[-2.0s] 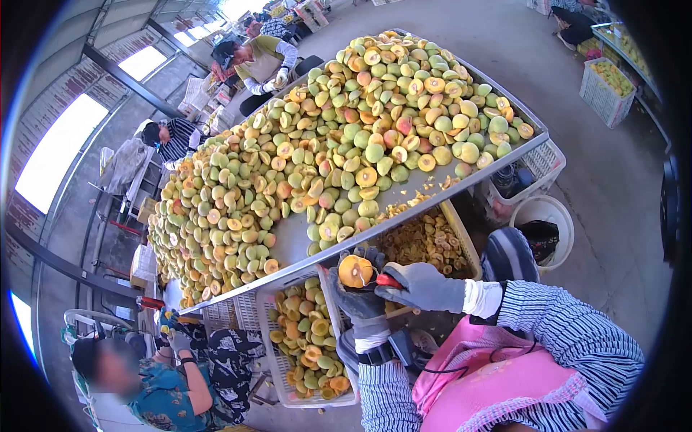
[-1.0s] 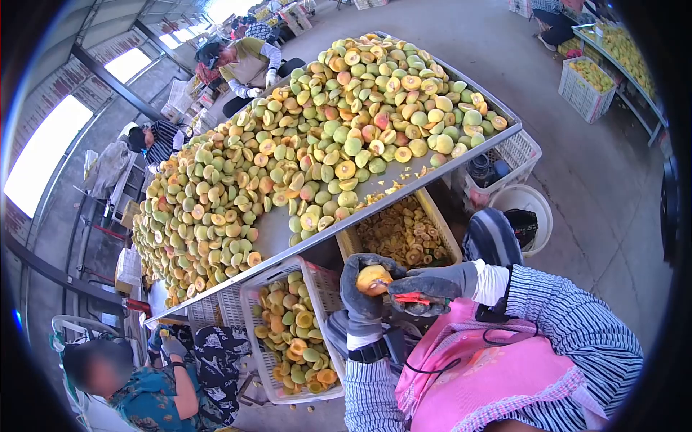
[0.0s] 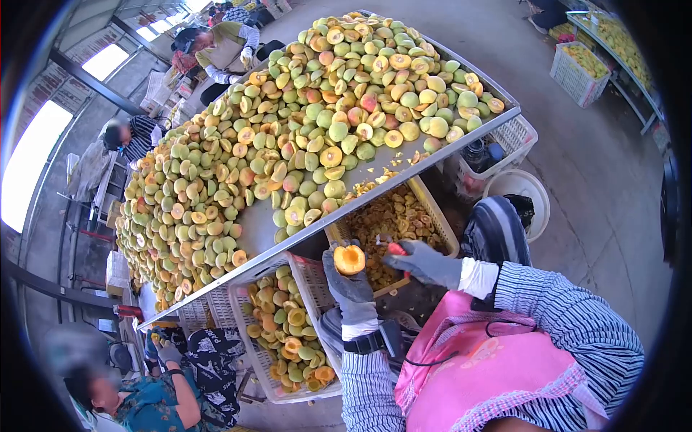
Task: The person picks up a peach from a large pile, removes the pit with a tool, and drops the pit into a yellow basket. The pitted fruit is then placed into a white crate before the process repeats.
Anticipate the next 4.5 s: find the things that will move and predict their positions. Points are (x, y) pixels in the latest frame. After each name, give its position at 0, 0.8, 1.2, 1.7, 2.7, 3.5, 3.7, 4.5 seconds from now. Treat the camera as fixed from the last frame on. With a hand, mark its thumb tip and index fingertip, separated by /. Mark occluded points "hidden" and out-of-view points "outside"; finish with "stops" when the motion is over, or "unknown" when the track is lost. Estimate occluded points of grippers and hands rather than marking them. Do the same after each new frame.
red-handled pitting tool: (395, 248) (379, 265) (395, 231) (399, 233) (392, 304) (393, 309) (406, 326) (410, 304)
orange-yellow peach half: (348, 259) (358, 299) hidden hidden hidden hidden hidden hidden
green-yellow peach half: hidden hidden hidden (296, 216) (367, 307) (368, 308) (371, 309) (373, 285)
left hand: (325, 256)/(337, 244) (356, 304)/(345, 290) (250, 325)/(231, 320) (302, 215)/(287, 216) (364, 298)/(353, 284) (353, 302)/(359, 294) (364, 296)/(362, 292) (336, 262)/(376, 266)
right hand: (386, 258)/(395, 260) (392, 270)/(392, 256) (395, 245)/(398, 227) (394, 247)/(399, 230) (387, 319)/(397, 301) (385, 324)/(396, 327) (388, 317)/(405, 332) (387, 297)/(408, 314)

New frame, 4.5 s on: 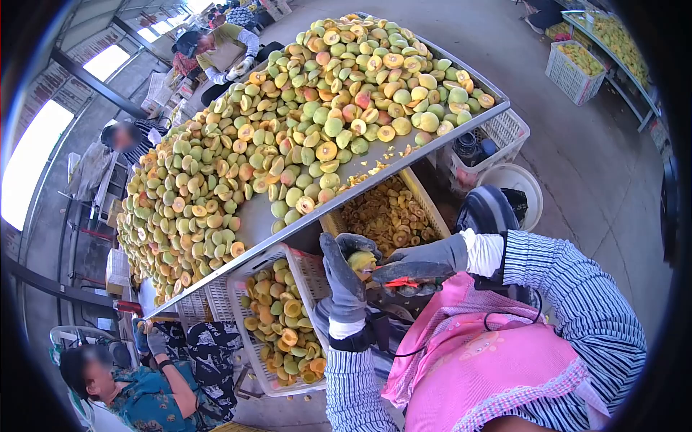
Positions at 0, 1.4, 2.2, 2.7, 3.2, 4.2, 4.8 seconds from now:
red-handled pitting tool: (398, 283) (375, 268) (368, 272) (356, 280) (364, 282) (397, 242) (342, 305)
green-yellow peach half: (361, 264) (348, 279) (338, 292) (327, 299) (334, 300) (286, 337) (314, 324)
left hand: (326, 239)/(365, 246) (349, 279)/(339, 271) (347, 297)/(327, 291) (330, 308)/(311, 302) (342, 304)/(324, 304) (288, 338)/(275, 331) (316, 327)/(305, 314)
right hand: (375, 274)/(397, 293) (380, 279)/(380, 260) (367, 284)/(365, 268) (360, 289)/(356, 273) (366, 294)/(364, 273) (393, 256)/(395, 237) (343, 313)/(335, 295)

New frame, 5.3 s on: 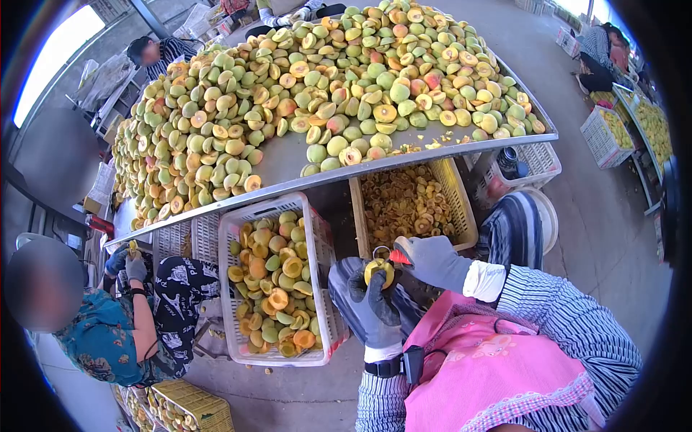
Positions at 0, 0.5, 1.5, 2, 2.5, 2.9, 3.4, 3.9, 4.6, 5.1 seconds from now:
red-handled pitting tool: (397, 257) (438, 207) (427, 225) (456, 213) (335, 249) (343, 309) (349, 347) (348, 339) (324, 338) (307, 304)
white plastic crate of pitted peaches: (277, 281) (277, 281) (274, 286) (275, 294) (297, 324) (300, 323) (302, 319) (301, 317) (290, 318) (299, 315)
green-yellow peach half: (378, 272) (302, 290) hidden hidden hidden hidden hidden hidden hidden hidden
orange pitted peach half: (256, 267) (256, 267) (254, 269) (257, 279) (280, 315) (281, 313) (285, 310) (289, 303) (284, 302) (292, 311)
left hand: (377, 273)/(366, 265) (302, 292)/(288, 281) (335, 339)/(323, 339) (337, 353)/(328, 357) (349, 391)/(338, 389) (235, 364)/(223, 363) (247, 337)/(247, 348) (245, 337)/(246, 349) (238, 337)/(239, 349) (247, 336)/(245, 346)
right hand: (405, 263)/(402, 245) (434, 218)/(438, 200) (422, 239)/(427, 223) (449, 226)/(455, 210) (332, 267)/(329, 246) (349, 345)/(349, 342) (346, 340)/(347, 338) (346, 332)/(345, 330) (326, 326)/(323, 326) (313, 308)/(308, 302)

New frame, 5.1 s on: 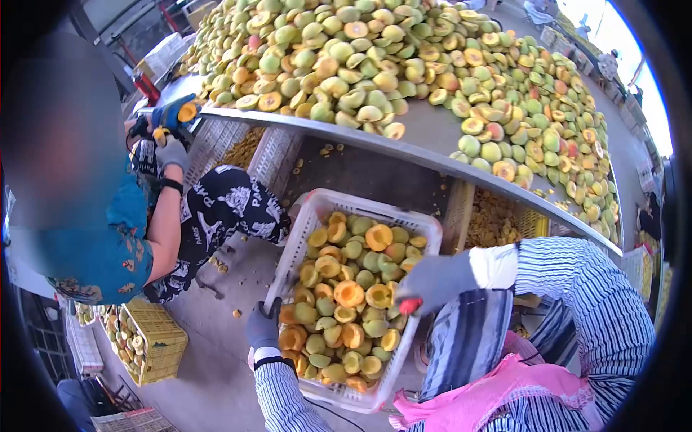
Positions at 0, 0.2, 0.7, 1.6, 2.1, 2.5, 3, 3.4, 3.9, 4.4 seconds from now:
red-handled pitting tool: (409, 306) (546, 233) (571, 256) (576, 236) (576, 202) (589, 206) (565, 220) (569, 233) (573, 248) (561, 256)
white plastic crate of pitted peaches: (348, 299) (349, 282) stops
orange pitted peach half: (348, 294) (353, 295) (340, 254) (329, 218) stops
orange-yellow peach half: (503, 171) (503, 171) (503, 171) (503, 171) (504, 173) (550, 168) (546, 205) (551, 210) (549, 219) (535, 245)
left hand: (280, 300)/(266, 308) (309, 296)/(289, 280) (340, 263)/(329, 255) (352, 228)/(339, 223) (509, 174)/(514, 147) (566, 176)/(557, 156) (562, 189)/(554, 189) (566, 189)/(559, 191) (565, 204)/(559, 190) (549, 205)/(547, 233)
right hand: (417, 314)/(408, 302) (533, 249)/(529, 225) (561, 264)/(562, 253) (563, 243)/(563, 235) (575, 207)/(571, 199) (591, 211)/(585, 209) (566, 228)/(565, 221) (574, 226)/(560, 246) (575, 232)/(561, 253) (561, 269)/(563, 258)

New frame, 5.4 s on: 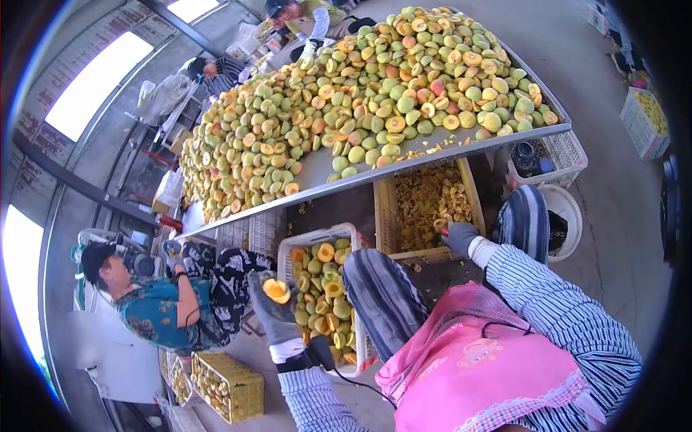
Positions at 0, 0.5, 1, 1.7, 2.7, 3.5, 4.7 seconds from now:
red-handled pitting tool: (443, 231) (443, 209) (430, 109) (399, 165) (394, 201) (417, 203) (434, 197)
orange-yellow peach half: (276, 291) (277, 307) hidden hidden hidden hidden hidden
yellow peach half: hidden hidden hidden (382, 179) (379, 196) (391, 192) hidden
left hand: (248, 274)/(266, 276) (232, 278)/(233, 286) (331, 194)/(333, 193) (365, 174)/(380, 168) (372, 183)/(379, 189) (376, 176)/(390, 182) (345, 211)/(356, 210)
right hand: (443, 237)/(452, 233) (439, 221)/(446, 216) (430, 117)/(435, 106) (391, 176)/(399, 159) (385, 205)/(387, 219) (410, 191)/(411, 213) (433, 205)/(439, 199)

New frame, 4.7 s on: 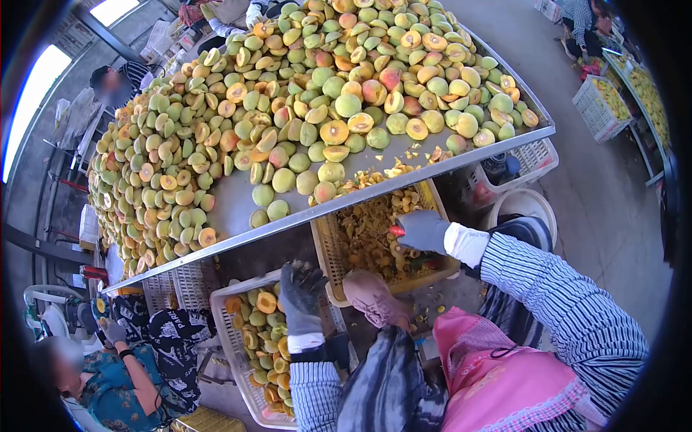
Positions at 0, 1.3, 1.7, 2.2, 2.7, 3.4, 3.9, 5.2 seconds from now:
red-handled pitting tool: (397, 230) (402, 113) (379, 153) (354, 265) (346, 284) (371, 285) (388, 258) (357, 231)
yellow peach half: (416, 129) hidden (365, 176) (326, 262) (323, 276) (323, 267) (348, 230) (341, 242)
left hand: (284, 270)/(298, 266) (255, 319)/(250, 308) (311, 260)/(310, 243) (329, 258)/(325, 238) (287, 263)/(322, 250) (285, 240)/(327, 250) (314, 206)/(348, 219) (338, 244)/(330, 230)
right hand: (399, 241)/(403, 230) (406, 126)/(409, 108) (370, 172)/(365, 158) (349, 282)/(359, 258) (344, 299)/(351, 273) (346, 280)/(357, 296) (393, 265)/(374, 265) (368, 236)/(365, 219)

